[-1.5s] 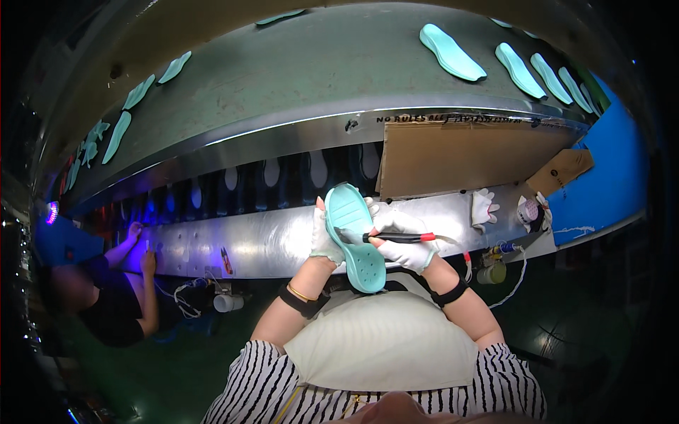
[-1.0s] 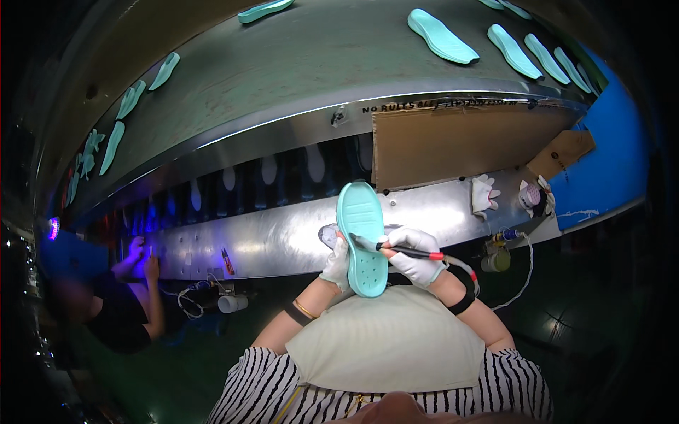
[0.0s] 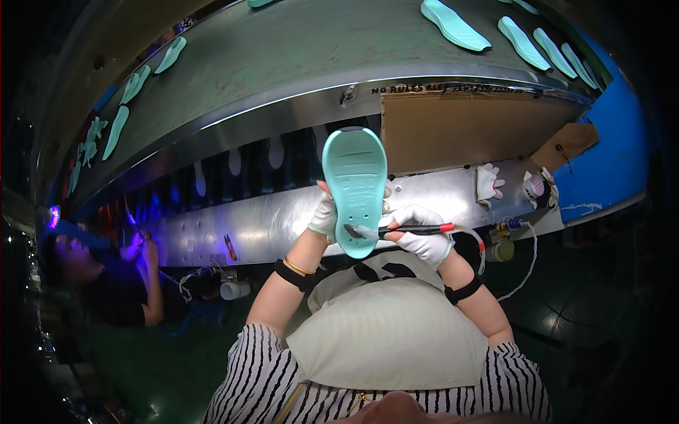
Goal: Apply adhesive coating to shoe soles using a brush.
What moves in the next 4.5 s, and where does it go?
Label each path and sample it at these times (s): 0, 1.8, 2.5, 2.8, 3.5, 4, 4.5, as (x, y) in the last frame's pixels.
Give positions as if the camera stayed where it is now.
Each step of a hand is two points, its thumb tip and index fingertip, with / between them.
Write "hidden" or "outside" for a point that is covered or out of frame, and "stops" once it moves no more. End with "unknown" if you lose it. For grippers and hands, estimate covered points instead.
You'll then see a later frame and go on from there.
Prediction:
turquoise shoe sole: (355, 192) (368, 213) (348, 197) (350, 192) (366, 174) (365, 181) (380, 205)
glue brush with hose: (399, 230) (401, 204) (395, 223) (399, 227) (397, 244) (398, 236) (397, 236)
left hand: (312, 182)/(377, 177) (340, 198)/(378, 194) (316, 184)/(356, 175) (317, 181)/(357, 172) (327, 181)/(374, 168) (324, 174)/(370, 174) (351, 179)/(376, 194)
right hand: (388, 240)/(391, 231) (386, 204)/(389, 197) (380, 230)/(381, 225) (385, 231)/(387, 225) (384, 245)/(388, 238) (384, 247)/(387, 234) (385, 253)/(382, 241)

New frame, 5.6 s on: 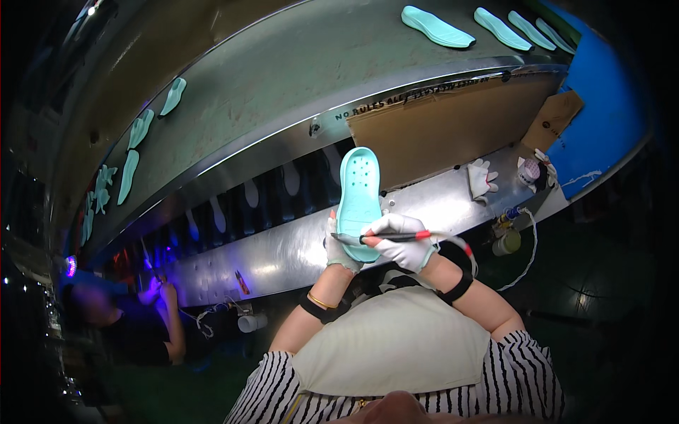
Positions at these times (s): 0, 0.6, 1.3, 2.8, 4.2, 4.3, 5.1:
turquoise shoe sole: (360, 205) (370, 208) (366, 196) (384, 206) (377, 212) (377, 212) (374, 218)
glue brush with hose: (382, 238) (411, 179) (412, 218) (419, 218) (417, 230) (414, 236) (416, 231)
left hand: (330, 212)/(362, 201) (336, 209)/(377, 201) (337, 197)/(360, 188) (355, 192)/(398, 195) (352, 201)/(393, 204) (348, 202)/(388, 203) (343, 208)/(383, 209)
right hand: (370, 236)/(373, 230) (397, 180)/(402, 175) (405, 227)/(405, 224) (412, 230)/(412, 217) (406, 234)/(410, 229) (404, 238)/(408, 233) (407, 237)/(409, 227)

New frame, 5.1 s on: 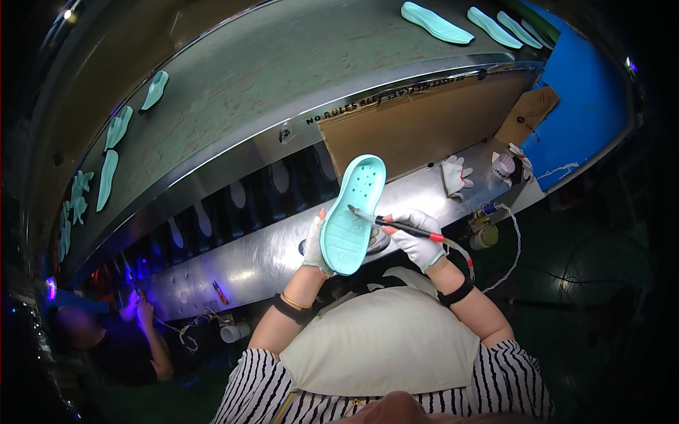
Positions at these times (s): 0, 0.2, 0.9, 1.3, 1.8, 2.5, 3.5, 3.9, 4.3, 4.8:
glue brush with hose: (395, 224) (407, 213) (397, 229) (396, 238) (377, 267) (390, 242) (394, 247) (392, 253) (391, 263) (391, 260)
left hand: (321, 206)/(361, 205) (320, 208)/(358, 207) (321, 216)/(354, 208) (317, 218)/(350, 209) (315, 215)/(351, 203) (321, 214)/(362, 208) (314, 221)/(352, 210) stops
right hand: (387, 231)/(387, 221) (400, 218)/(398, 208) (399, 223)/(394, 223) (391, 238)/(391, 232) (367, 271)/(369, 264) (390, 240)/(386, 235) (393, 252)/(391, 241) (389, 254)/(387, 248) (384, 271)/(385, 259) (385, 271)/(389, 262)

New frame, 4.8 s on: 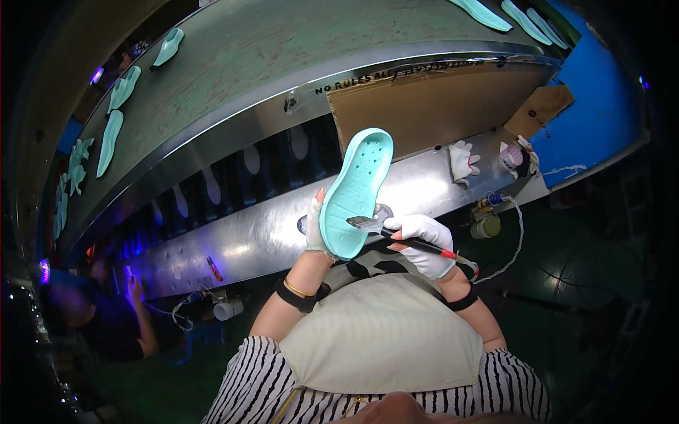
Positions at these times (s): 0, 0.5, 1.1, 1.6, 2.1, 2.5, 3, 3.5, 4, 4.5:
glue brush with hose: (399, 236) (387, 256) (404, 224) (384, 244) (386, 241) (388, 245) (387, 249) (397, 238) (402, 237) (392, 241)
left hand: (319, 188)/(360, 183) (319, 194)/(361, 190) (315, 194)/(357, 179) (313, 194)/(360, 178) (317, 191)/(370, 181) (323, 192)/(375, 186) (326, 199)/(378, 194) (309, 198)/(361, 182) (311, 198)/(350, 181) (317, 196)/(364, 183)
right hand: (391, 248)/(397, 238) (382, 263)/(379, 255) (400, 228)/(402, 220) (378, 250)/(380, 238) (382, 248)/(383, 235) (384, 250)/(385, 238) (385, 255)/(386, 243) (398, 238)/(397, 231) (401, 237)/(402, 230) (391, 245)/(391, 237)

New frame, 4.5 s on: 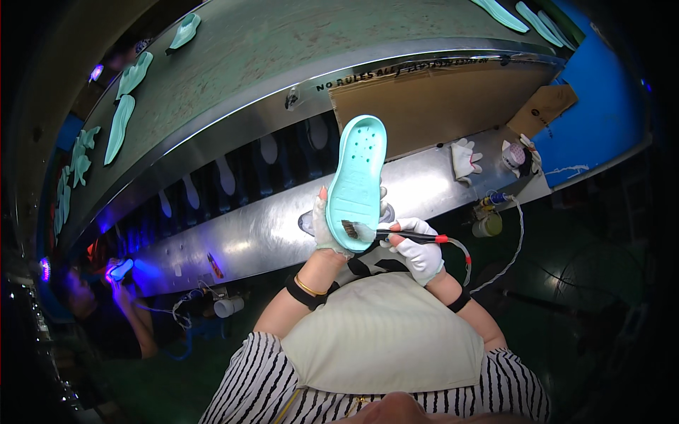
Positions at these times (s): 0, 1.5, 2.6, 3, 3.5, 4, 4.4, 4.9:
turquoise shoe sole: (356, 183) (368, 201) (345, 191) (345, 194) (351, 198) (355, 202) (362, 204) (362, 204)
glue brush with hose: (394, 234) (388, 244) (406, 234) (386, 259) (381, 264) (422, 215) (403, 209) (400, 209)
left hand: (319, 186)/(366, 175) (331, 195)/(376, 194) (311, 199)/(355, 182) (313, 202)/(351, 185) (314, 208)/(360, 192) (329, 208)/(363, 198) (342, 216)/(377, 202) (342, 210)/(378, 202)
right hand: (392, 238)/(392, 229) (389, 251)/(385, 237) (406, 244)/(408, 231) (383, 265)/(383, 260) (379, 273)/(378, 267) (417, 218)/(421, 210) (399, 209)/(401, 200) (399, 214)/(399, 203)

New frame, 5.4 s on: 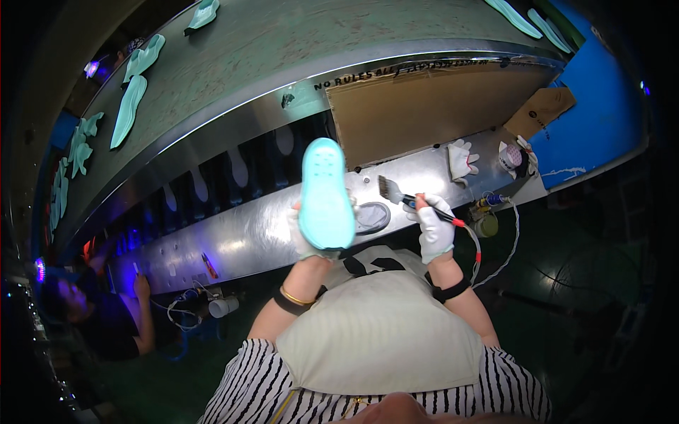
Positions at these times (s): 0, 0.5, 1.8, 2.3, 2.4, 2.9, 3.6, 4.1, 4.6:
turquoise shoe sole: (326, 194) (345, 189) (140, 107) stops
glue brush with hose: (418, 205) (443, 200) (364, 180) (368, 178) (370, 178) (375, 182) (370, 186) (370, 189) (378, 195)
left hand: (303, 204)/(340, 188) (322, 196)/(360, 177) (302, 224)/(299, 219) (326, 189)/(322, 183) (333, 187)/(329, 182) (339, 188)/(332, 184) (332, 190)/(327, 185) (334, 192)/(329, 188) (349, 198)/(338, 195)
right hand: (419, 201)/(416, 197) (454, 198)/(447, 194) (378, 176)/(371, 176) (382, 176)/(375, 172) (386, 175)/(378, 173) (388, 181)/(383, 175) (376, 190)/(376, 181) (377, 191)/(375, 184) (383, 196)/(381, 188)

